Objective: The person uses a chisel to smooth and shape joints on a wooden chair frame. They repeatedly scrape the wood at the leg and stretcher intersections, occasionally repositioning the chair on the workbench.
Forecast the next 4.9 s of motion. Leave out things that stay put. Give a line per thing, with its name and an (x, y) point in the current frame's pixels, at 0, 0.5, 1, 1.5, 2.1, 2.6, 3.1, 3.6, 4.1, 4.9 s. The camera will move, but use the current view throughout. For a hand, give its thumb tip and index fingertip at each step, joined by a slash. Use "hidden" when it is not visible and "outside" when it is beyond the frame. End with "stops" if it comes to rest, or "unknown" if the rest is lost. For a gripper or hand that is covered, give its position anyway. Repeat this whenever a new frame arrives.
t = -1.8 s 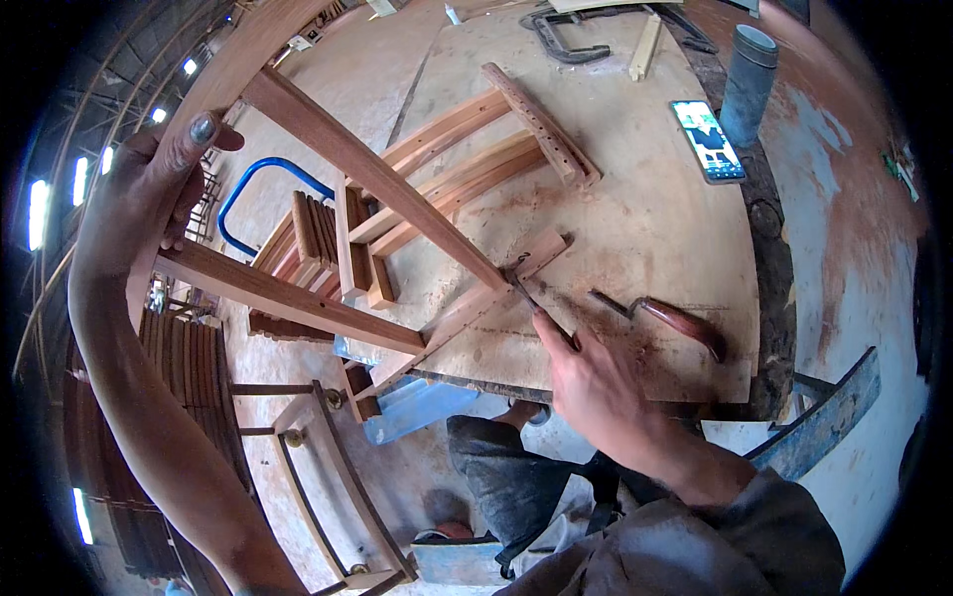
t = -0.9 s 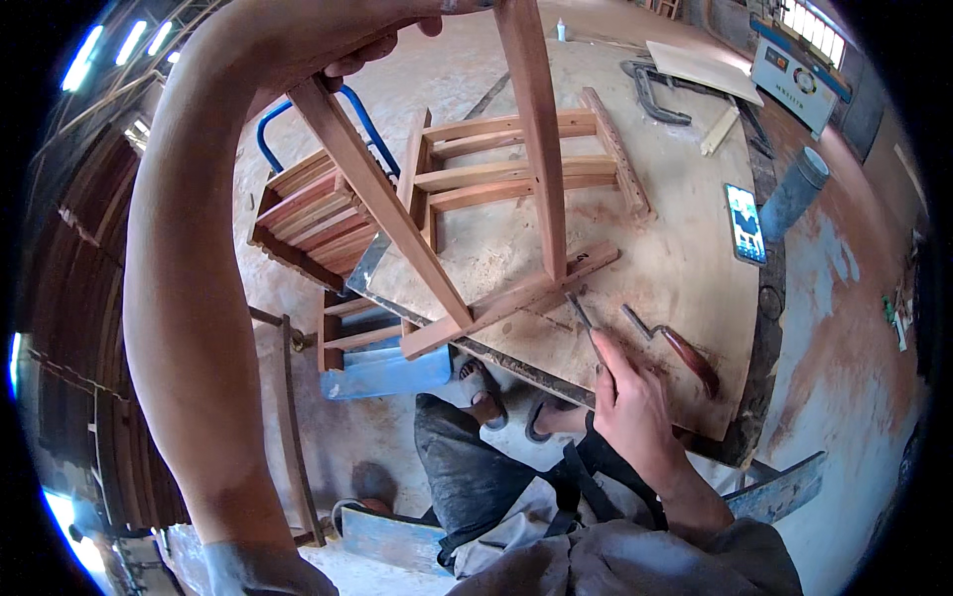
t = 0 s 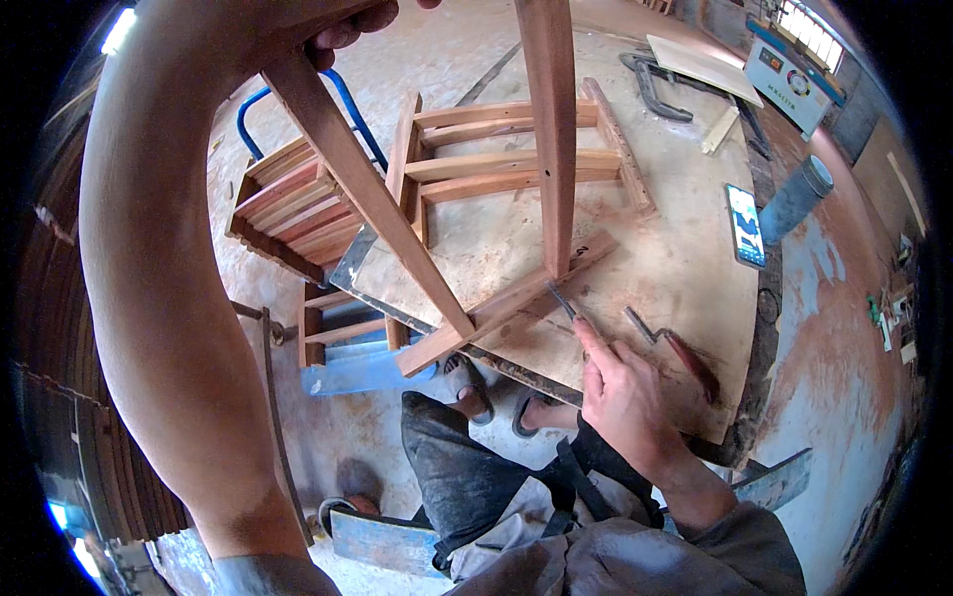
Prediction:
wooden chair frame with two slats: (554, 127) (552, 132) (561, 128) (570, 135) (568, 138) (602, 137) (567, 116) (571, 129) (572, 144) (543, 147)
straight chisel with wooden handle: (584, 325) (582, 325) (582, 319) (580, 316) (572, 314) (572, 319) (571, 305) (536, 342) (512, 359) (529, 324)
left hand: outside/(380, 21) outside/(397, 10) outside/(369, 16) outside/(398, 14) outside/(380, 17) outside/(454, 4) outside/(397, 11) outside/(395, 0) outside/(443, 1) outside
right hand: (589, 367)/(582, 321) (587, 370)/(581, 323) (586, 366)/(580, 316) (588, 362)/(583, 316) (583, 359)/(574, 311) (577, 355)/(570, 314) (583, 350)/(572, 311) (549, 381)/(533, 338) (527, 404)/(514, 356) (553, 347)/(528, 330)

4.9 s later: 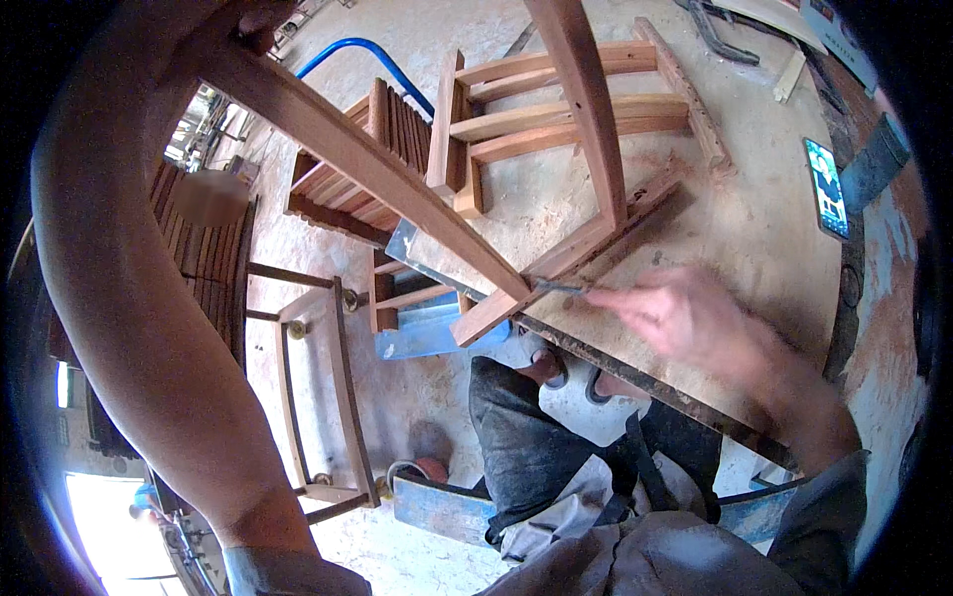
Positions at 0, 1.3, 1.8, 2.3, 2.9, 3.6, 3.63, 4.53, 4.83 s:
wooden chair frame with two slats: (587, 92) (578, 74) (551, 76) (542, 77) (580, 68) (576, 58) (576, 56) (615, 70) (632, 68)
straight chisel with wooden handle: (599, 294) (559, 312) (549, 341) (555, 363) (557, 305) (761, 247) stops
offset scraper with red-brown handle: (757, 329) (757, 329) (757, 329) (757, 329) (757, 329) (753, 329) (752, 332) (666, 267) (672, 267)
right hand: (624, 320)/(598, 300) (569, 356)/(558, 296) (565, 384)/(552, 327) (576, 407)/(559, 356) (570, 344)/(556, 294) (759, 363)/(768, 336) (757, 364)/(766, 337) (664, 324)/(671, 259) (676, 317)/(678, 265)

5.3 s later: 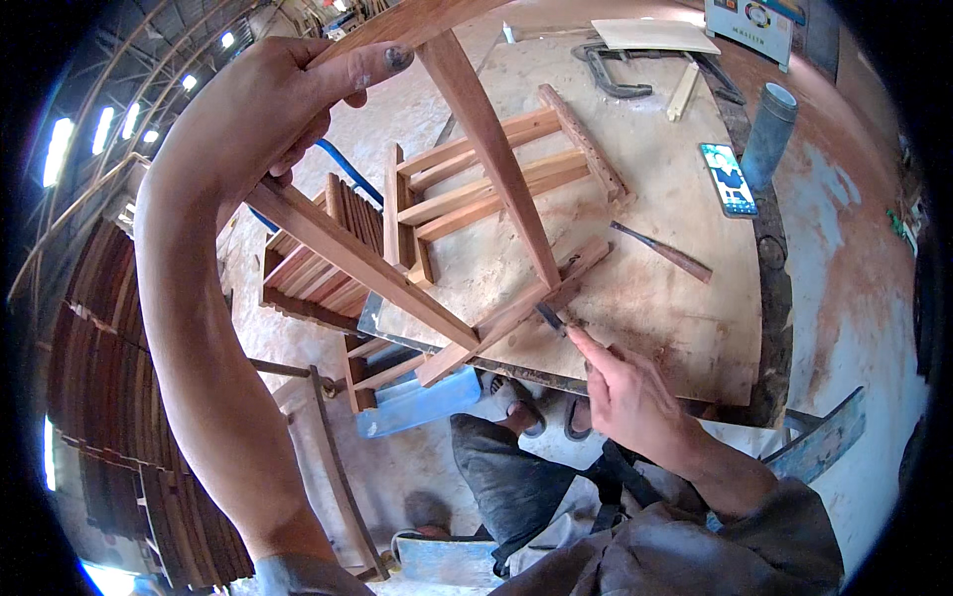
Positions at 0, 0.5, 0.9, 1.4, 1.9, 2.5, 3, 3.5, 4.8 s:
wooden chair frame with two slats: (499, 156) (496, 159) (492, 162) (484, 175) (466, 198) (467, 205) (463, 201) (487, 189) (657, 394)
offset scraper with red-brown handle: (570, 329) (546, 290) (557, 315) (499, 363) (494, 360) (469, 371) (467, 381) (490, 357) (695, 326)
left hand: (392, 68)/(328, 110) (412, 61)/(331, 113) (411, 59)/(338, 106) (468, 36)/(335, 113) (456, 70)/(336, 118) (433, 45)/(351, 112) (426, 49)/(345, 114) (448, 45)/(351, 106) (659, 583)/(653, 462)
right hand: (593, 377)/(581, 328) (575, 342)/(559, 296) (586, 359)/(572, 310) (519, 408)/(511, 349) (522, 412)/(507, 352) (501, 417)/(486, 355) (506, 435)/(486, 372) (524, 401)/(503, 346) (661, 532)/(603, 488)

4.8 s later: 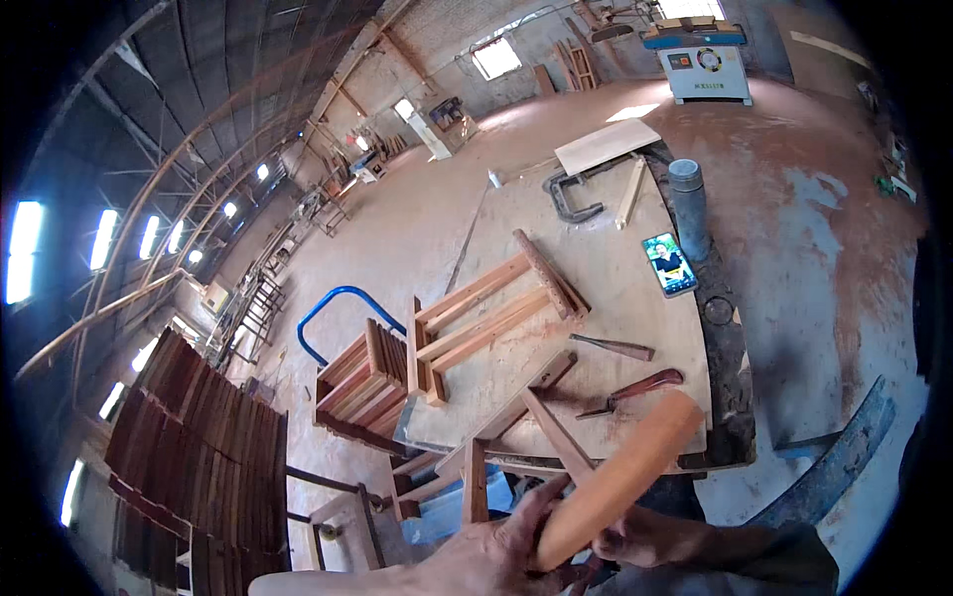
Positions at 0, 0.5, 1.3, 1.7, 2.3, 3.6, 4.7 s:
wooden chair frame with two slats: (558, 440) (580, 462) (451, 340) (439, 330) (451, 328) (438, 331) (432, 335)
straight chisel with wooden handle: (615, 346) (615, 346) (615, 346) (615, 346) (625, 346) (552, 409) (544, 413)
left hand: (577, 579)/(562, 486) (512, 425)/(501, 402) (328, 286)/(303, 287) (356, 292)/(336, 277) (386, 261)/(375, 269) (362, 255)/(332, 285) (395, 248)/(371, 280)
right hand: (581, 541)/(545, 516) (620, 572)/(612, 547) (588, 465)/(574, 454) (662, 406)/(649, 383) (633, 359)/(630, 339) (559, 433)/(547, 401) (563, 438)/(551, 417)

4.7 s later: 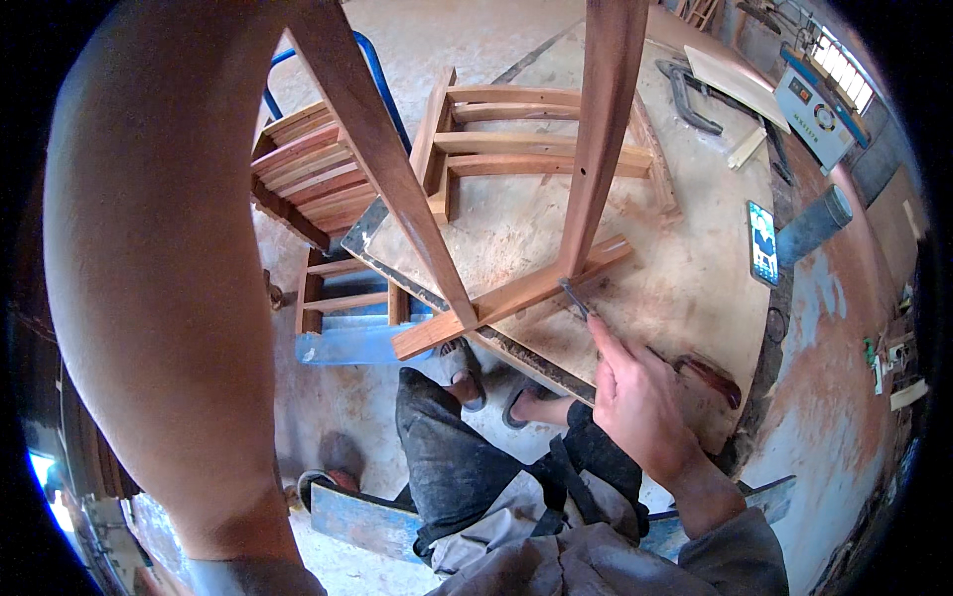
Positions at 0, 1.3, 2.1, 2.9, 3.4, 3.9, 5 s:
wooden chair frame with two slats: (602, 127) (606, 160) (592, 164) hidden hidden (587, 146) (629, 146)
straight chisel with wooden handle: (594, 317) (523, 359) (510, 353) (496, 376) (484, 362) (532, 372) (526, 351)
right hand: (609, 366)/(599, 327) (531, 412)/(525, 360) (511, 406)/(512, 349) (519, 423)/(502, 377) (510, 419)/(497, 367) (550, 423)/(534, 376) (521, 401)/(516, 349)

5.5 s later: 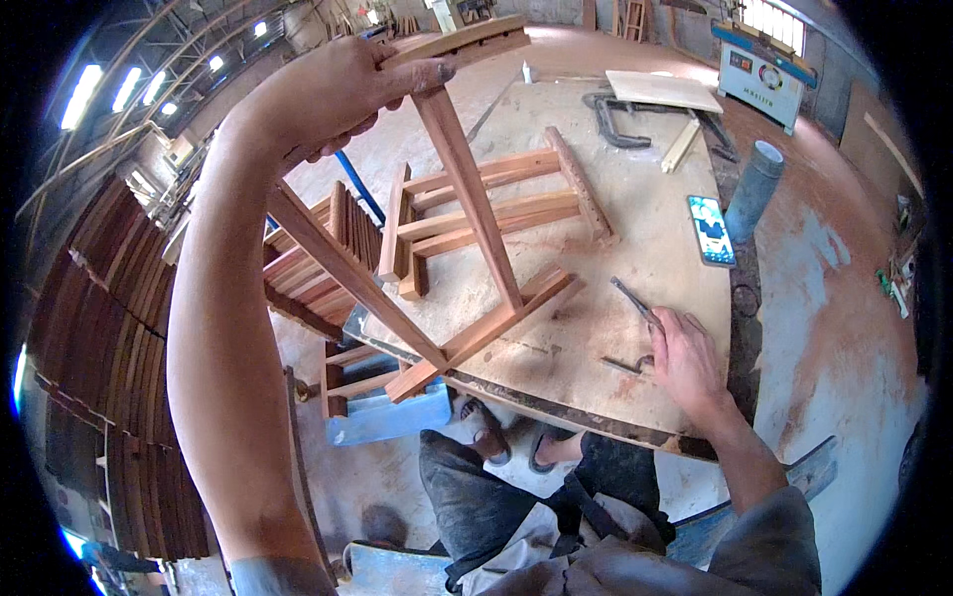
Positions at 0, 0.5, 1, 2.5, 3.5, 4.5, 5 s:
wooden chair frame with two slats: (474, 201) (464, 194) (468, 192) (456, 193) (460, 199) (456, 213) (443, 228)
offset scraper with red-brown handle: (643, 364) (656, 364) (575, 309) (512, 340) (482, 362) (443, 394) (429, 374)
left hand: (443, 70)/(378, 107) (439, 71)/(369, 108) (433, 71)/(370, 107) (453, 64)/(375, 115) (471, 65)/(380, 116) (463, 60)/(376, 105) (428, 79)/(353, 125)
right hand: (656, 334)/(654, 316) (679, 390)/(682, 368) (598, 347)/(592, 317) (549, 384)/(532, 339) (513, 407)/(497, 364) (483, 452)/(463, 395) (460, 430)/(449, 368)

